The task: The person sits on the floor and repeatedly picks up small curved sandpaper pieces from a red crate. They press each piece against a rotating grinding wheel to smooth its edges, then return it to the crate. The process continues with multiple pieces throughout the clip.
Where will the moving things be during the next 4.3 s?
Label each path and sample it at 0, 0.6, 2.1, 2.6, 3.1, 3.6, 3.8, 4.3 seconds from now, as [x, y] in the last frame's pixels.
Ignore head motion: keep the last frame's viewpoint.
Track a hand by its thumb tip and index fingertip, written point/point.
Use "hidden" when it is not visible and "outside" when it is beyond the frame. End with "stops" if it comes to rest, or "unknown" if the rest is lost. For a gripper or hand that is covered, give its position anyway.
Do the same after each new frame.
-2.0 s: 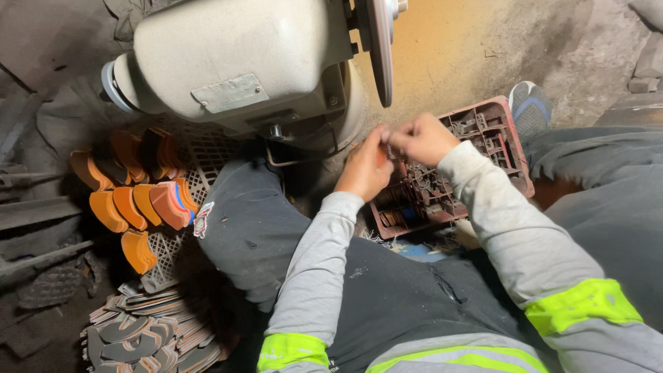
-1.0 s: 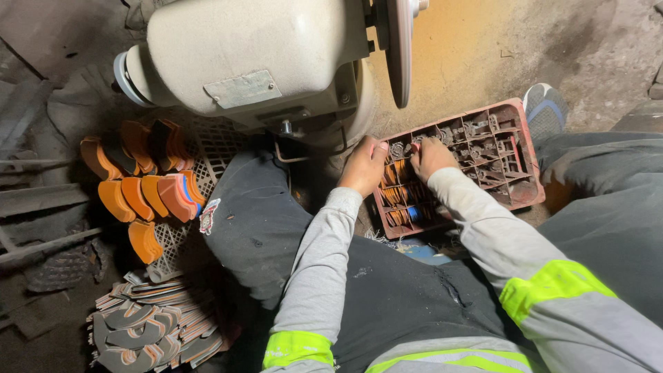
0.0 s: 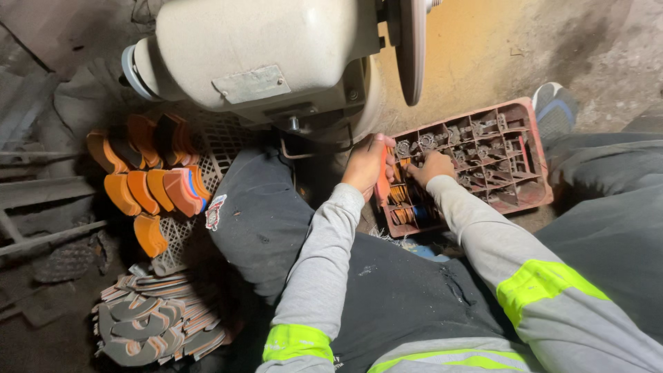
stack of orange and pink curved pieces: [382, 176] [389, 156] [381, 169] [389, 150] [393, 180] [387, 176] [387, 176] [395, 160]
left hand: [381, 134]/[394, 146] [403, 159]/[392, 149] [396, 150]/[392, 148] [400, 151]/[391, 141] [392, 143]/[394, 144] stops
right hand: [405, 168]/[420, 161] [414, 157]/[432, 151] [415, 168]/[416, 163] [416, 157]/[429, 145] [418, 140]/[425, 137] [413, 170]/[417, 170] [406, 173]/[414, 170] [419, 160]/[433, 159]

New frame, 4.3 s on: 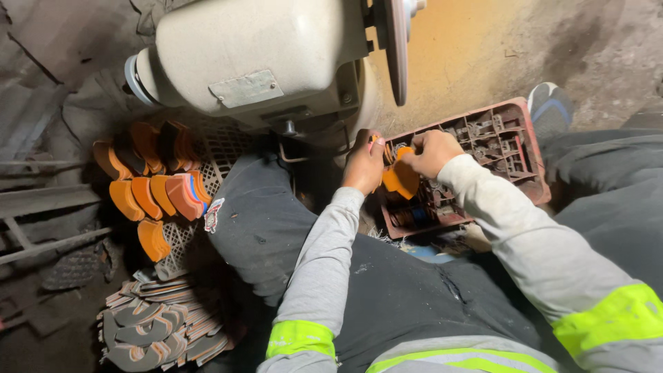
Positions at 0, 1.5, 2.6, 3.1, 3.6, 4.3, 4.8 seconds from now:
stack of orange and pink curved pieces: [381, 155] [379, 169] [374, 174] [373, 178] [400, 193] stops
orange curved piece: hidden hidden [375, 185] [375, 187] [402, 129] [388, 82] [400, 113]
left hand: [381, 140]/[376, 136] [361, 144]/[376, 140] [370, 150]/[361, 144] [373, 156]/[361, 148] [412, 166]/[386, 133] [389, 124]/[382, 135] [416, 140]/[394, 119]
right hand: [405, 155]/[419, 154] [380, 204]/[392, 169] [390, 200]/[383, 188] [386, 214]/[386, 193] [414, 139]/[415, 111] [418, 95]/[402, 63] [428, 124]/[408, 101]

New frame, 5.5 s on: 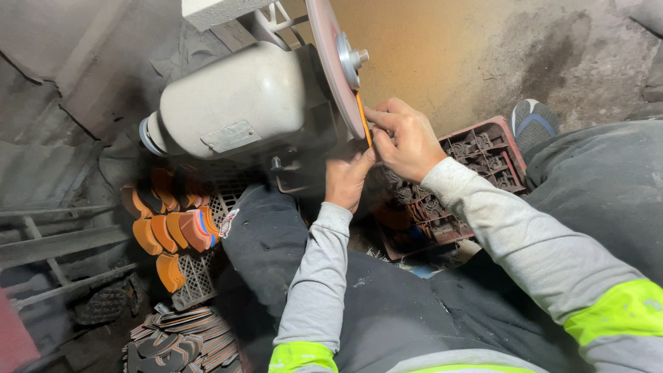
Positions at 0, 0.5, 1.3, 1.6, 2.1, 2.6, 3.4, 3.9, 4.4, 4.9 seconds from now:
orange curved piece: [364, 120] [379, 158] [369, 134] [376, 134] [366, 115] [394, 154] [366, 118] [371, 140] [367, 113] [382, 146]
left hand: [375, 149]/[373, 133] [387, 182]/[371, 159] [385, 162]/[385, 152] [390, 163]/[386, 146] [375, 143]/[376, 131] [419, 193]/[403, 179] [374, 145]/[379, 137] [385, 162]/[388, 156] [373, 146]/[379, 138] [385, 165]/[381, 146]
right hand: [380, 129]/[363, 109] [395, 162]/[382, 150] [388, 149]/[369, 126] [397, 151]/[376, 126] [387, 131]/[363, 107] [402, 173]/[395, 155] [388, 128]/[369, 109] [399, 149]/[375, 132] [385, 130]/[368, 106] [409, 149]/[385, 137]

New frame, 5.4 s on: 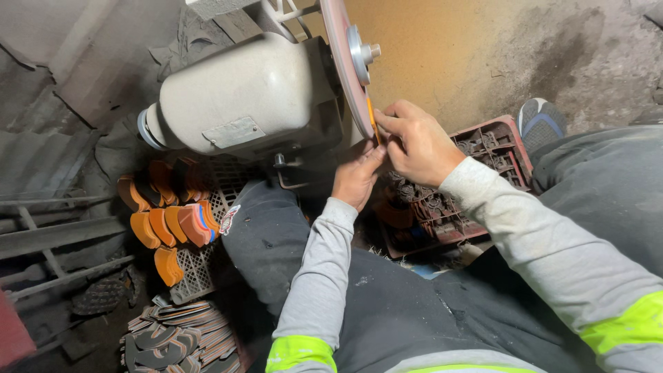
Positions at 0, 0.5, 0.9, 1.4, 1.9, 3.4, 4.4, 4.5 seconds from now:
orange curved piece: [373, 120] [374, 128] [359, 118] [369, 136] [371, 154] [379, 139] [387, 105] [388, 107]
left hand: [379, 150]/[385, 137] [387, 152]/[384, 137] [381, 147]/[385, 131] [388, 152]/[383, 134] [381, 165]/[373, 146] [395, 174]/[396, 159] [383, 141]/[385, 129] [382, 143]/[382, 131]
right hand: [394, 142]/[374, 114] [401, 146]/[378, 120] [393, 139]/[369, 112] [400, 152]/[382, 134] [406, 159]/[391, 144] [412, 159]/[381, 130] [397, 125]/[374, 89] [397, 129]/[374, 94]

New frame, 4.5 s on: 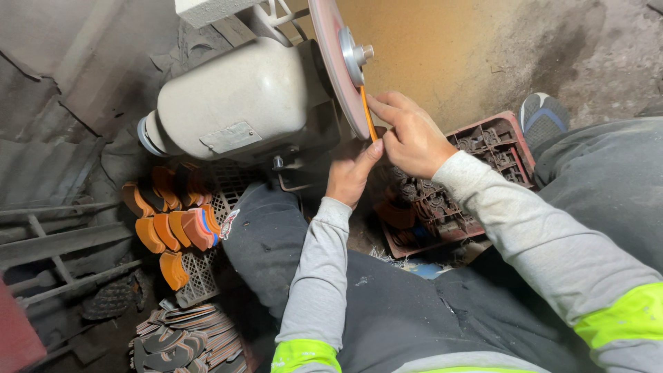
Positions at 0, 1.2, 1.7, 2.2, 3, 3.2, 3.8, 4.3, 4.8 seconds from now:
orange curved piece: [369, 114] [425, 196] [444, 206] stops
orange curved piece: hidden [392, 216] [392, 216] [387, 214] [392, 155] [406, 155] [403, 177] [398, 146] [369, 119]
left hand: [378, 145]/[379, 132] [393, 194]/[378, 187] [393, 199]/[379, 187] [392, 196]/[379, 183] [405, 182]/[389, 155] [415, 190]/[407, 161] [376, 166]/[389, 170] [397, 173]/[394, 153] [379, 148]/[381, 138]
right hand: [392, 131]/[368, 96] [440, 195]/[436, 187] [446, 199]/[442, 195] [399, 223]/[397, 206] [404, 159]/[404, 122] [414, 168]/[414, 125] [418, 185]/[409, 176] [409, 149]/[401, 123] [387, 132]/[370, 107]

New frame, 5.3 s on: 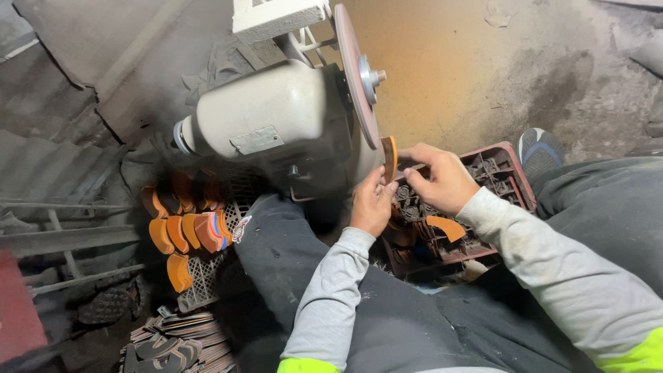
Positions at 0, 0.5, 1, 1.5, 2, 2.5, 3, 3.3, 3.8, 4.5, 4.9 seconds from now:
orange curved piece: [390, 159] [378, 145] [380, 131] [381, 157] [379, 130] [389, 164] [402, 170] [387, 141] [380, 129] [377, 129] [388, 153]
left hand: [394, 186]/[387, 168] [392, 175]/[394, 160] [390, 164]/[393, 151] [394, 185]/[395, 171] [389, 161]/[393, 157] [403, 196]/[404, 180] [404, 197]/[379, 163] [397, 167]/[396, 151] [388, 159]/[396, 149] [385, 159]/[389, 147] [401, 179]/[397, 163]
right hand: [410, 174]/[398, 156] [397, 167]/[380, 143] [397, 158]/[380, 125] [402, 179]/[382, 152] [393, 153]/[380, 123] [408, 196]/[388, 157] [421, 168]/[416, 148] [401, 147]/[389, 136] [404, 148]/[382, 129] [397, 146]/[380, 127] [411, 163]/[396, 151]

